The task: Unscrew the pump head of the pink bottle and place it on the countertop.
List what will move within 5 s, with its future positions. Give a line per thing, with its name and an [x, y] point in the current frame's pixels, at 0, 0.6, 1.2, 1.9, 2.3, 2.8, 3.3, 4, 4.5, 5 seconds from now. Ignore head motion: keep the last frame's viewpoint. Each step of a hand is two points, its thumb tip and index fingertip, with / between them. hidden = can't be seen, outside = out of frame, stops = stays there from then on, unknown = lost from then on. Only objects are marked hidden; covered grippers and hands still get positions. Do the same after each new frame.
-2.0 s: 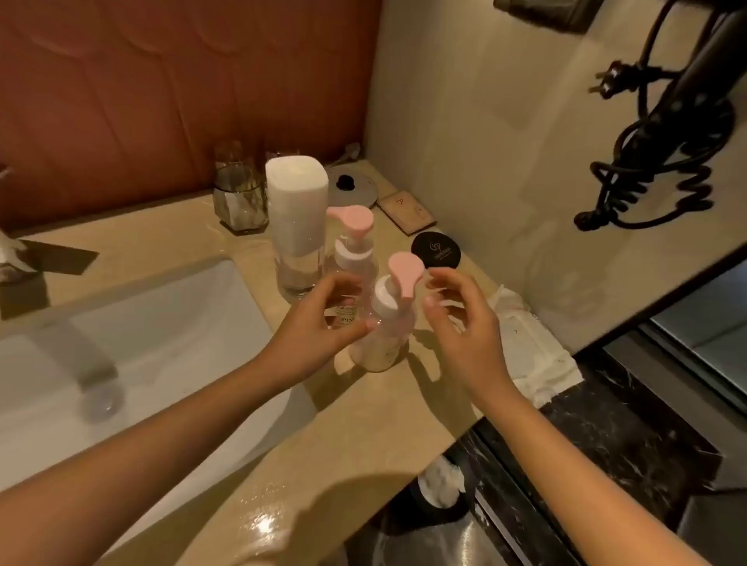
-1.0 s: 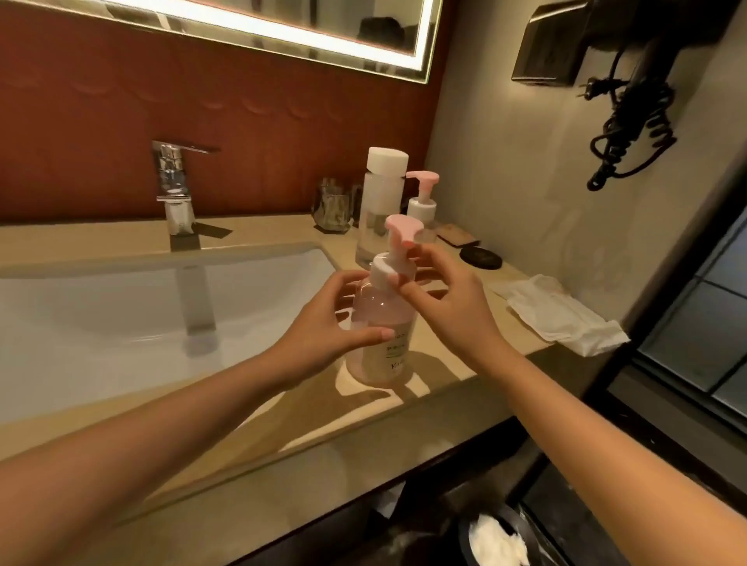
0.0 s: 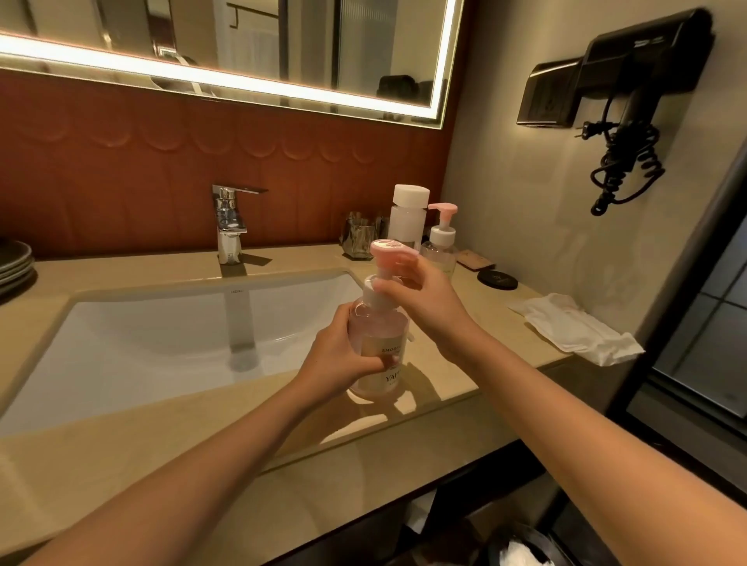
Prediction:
right hand: [370, 276]/[385, 246] [361, 276]/[388, 256] [366, 279]/[387, 258] [370, 282]/[389, 252] [373, 285]/[388, 253] [370, 286]/[384, 251] [371, 279]/[387, 254] [367, 286]/[389, 264] [370, 288]/[386, 263] [369, 289]/[381, 265]

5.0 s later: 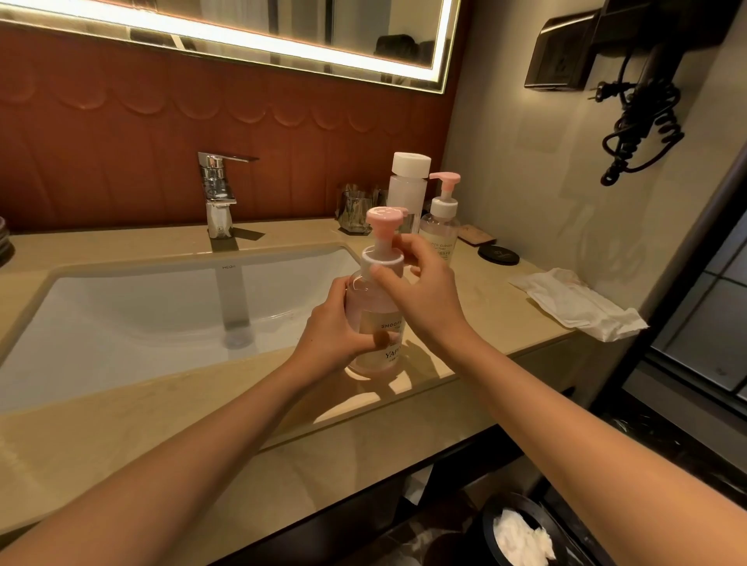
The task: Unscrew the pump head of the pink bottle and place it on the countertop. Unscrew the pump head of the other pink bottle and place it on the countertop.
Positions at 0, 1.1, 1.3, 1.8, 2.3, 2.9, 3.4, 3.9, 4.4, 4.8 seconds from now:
pink translucent bottle: [375, 324] [428, 291] [468, 270] [511, 241] [513, 235] stops
pink pump head with white collar: [384, 236] [542, 162] [552, 211] [513, 271] [519, 277] stops
pink translucent bottle: [440, 238] [440, 238] [440, 238] [440, 238] [440, 238] [440, 238] [441, 250] [448, 294] [445, 296] [439, 301]
pink pump head with white collar: [446, 193] [446, 193] [446, 193] [446, 193] [446, 193] [446, 193] [448, 198] [458, 225] [458, 224] [452, 226]
left hand: [401, 333]/[368, 276] [430, 322]/[399, 267] [455, 304]/[430, 257] [488, 280]/[465, 238] [440, 270]/[425, 237] [422, 255]/[413, 230] [421, 264]/[418, 238] [442, 297]/[419, 266] [458, 299]/[425, 255] [455, 298]/[431, 260]
right hand: [369, 261]/[381, 236] [527, 161]/[518, 169] [537, 208]/[536, 220] [507, 267]/[511, 278] [534, 236]/[531, 247] [460, 248]/[463, 239] [466, 237]/[449, 239] [490, 273]/[464, 274] [438, 233]/[462, 218] [445, 240]/[449, 218]

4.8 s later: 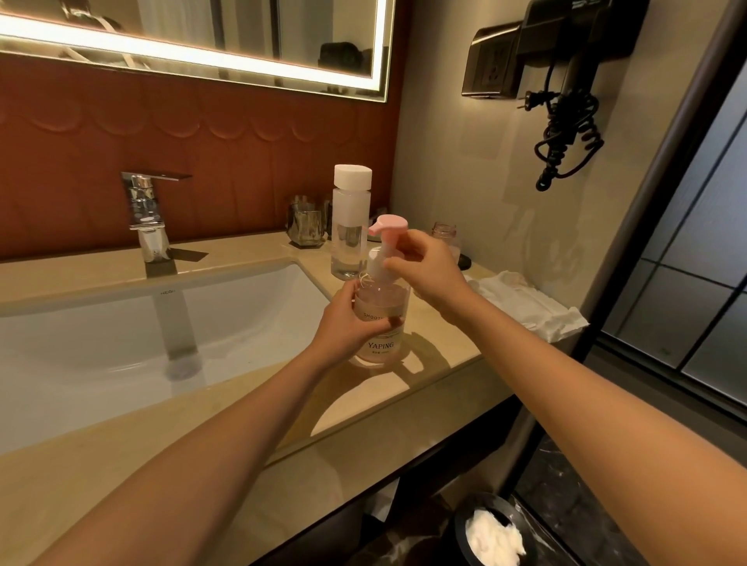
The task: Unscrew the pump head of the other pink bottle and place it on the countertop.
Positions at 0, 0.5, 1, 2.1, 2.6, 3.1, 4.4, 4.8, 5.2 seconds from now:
right hand: [382, 256]/[387, 233] [373, 253]/[391, 227] [368, 261]/[385, 235] [360, 253]/[392, 233] stops

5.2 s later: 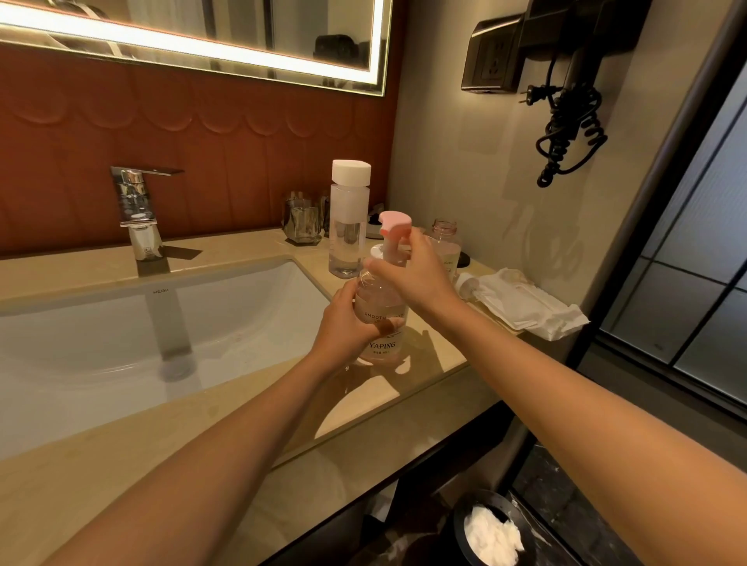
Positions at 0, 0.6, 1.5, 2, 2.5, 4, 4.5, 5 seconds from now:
pink translucent bottle: [381, 317] [380, 318] [380, 318] [380, 318] [379, 318] [379, 318] [382, 312] [378, 290]
pink pump head with white collar: [391, 238] [391, 238] [387, 237] [388, 238] [389, 239] [386, 240] [495, 158] [433, 276]
left hand: [402, 315]/[373, 276] [398, 318]/[373, 277] [399, 318]/[371, 275] [398, 318]/[370, 276] [397, 318]/[370, 276] [397, 318]/[371, 274] [400, 318]/[372, 276] [392, 294]/[368, 258]
right hand: [365, 255]/[390, 226] [367, 255]/[396, 233] [364, 255]/[396, 225] [368, 253]/[395, 225] [372, 254]/[397, 225] [372, 258]/[400, 222] [484, 158]/[499, 153] [418, 275]/[423, 280]

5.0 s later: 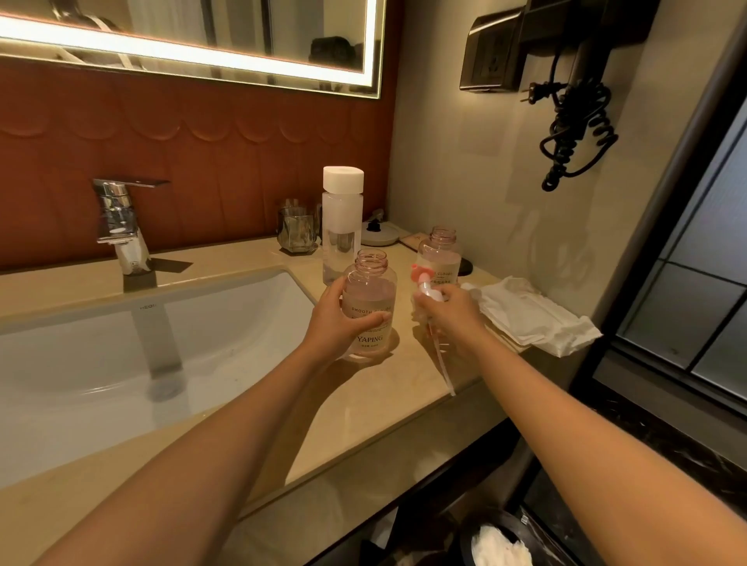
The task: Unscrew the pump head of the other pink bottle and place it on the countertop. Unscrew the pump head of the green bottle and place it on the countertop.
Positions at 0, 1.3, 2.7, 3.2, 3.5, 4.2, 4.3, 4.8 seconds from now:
pink pump head with white collar: [428, 292] [394, 328] hidden hidden hidden hidden hidden hidden
left hand: [386, 310]/[361, 271] [19, 312]/[8, 297] outside outside outside outside outside outside
right hand: [414, 289]/[420, 293] [109, 295]/[126, 294] outside outside outside unknown

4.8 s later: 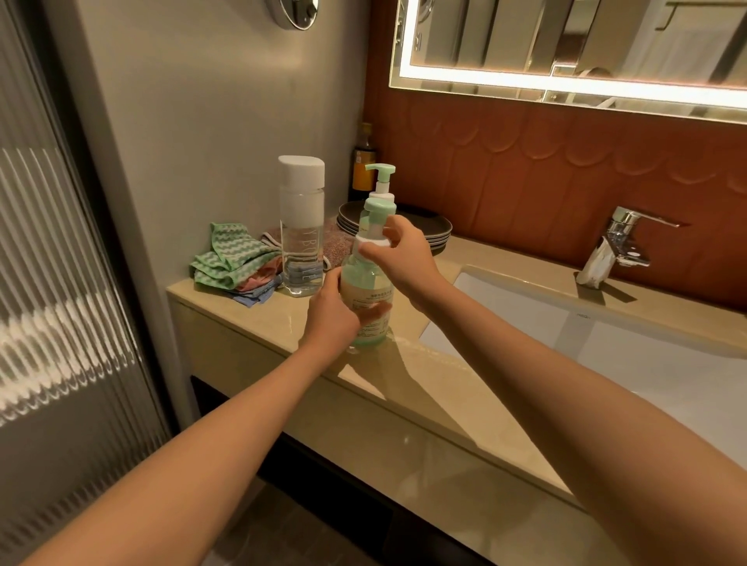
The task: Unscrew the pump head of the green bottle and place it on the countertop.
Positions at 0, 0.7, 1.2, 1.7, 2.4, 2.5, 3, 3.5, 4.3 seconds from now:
right hand: [357, 238]/[371, 220] [336, 239]/[375, 218] [339, 241]/[378, 224] [346, 245]/[377, 220] [340, 246]/[364, 225] [336, 239]/[375, 220] [343, 239]/[377, 220] [352, 238]/[381, 225] [350, 240]/[379, 221]

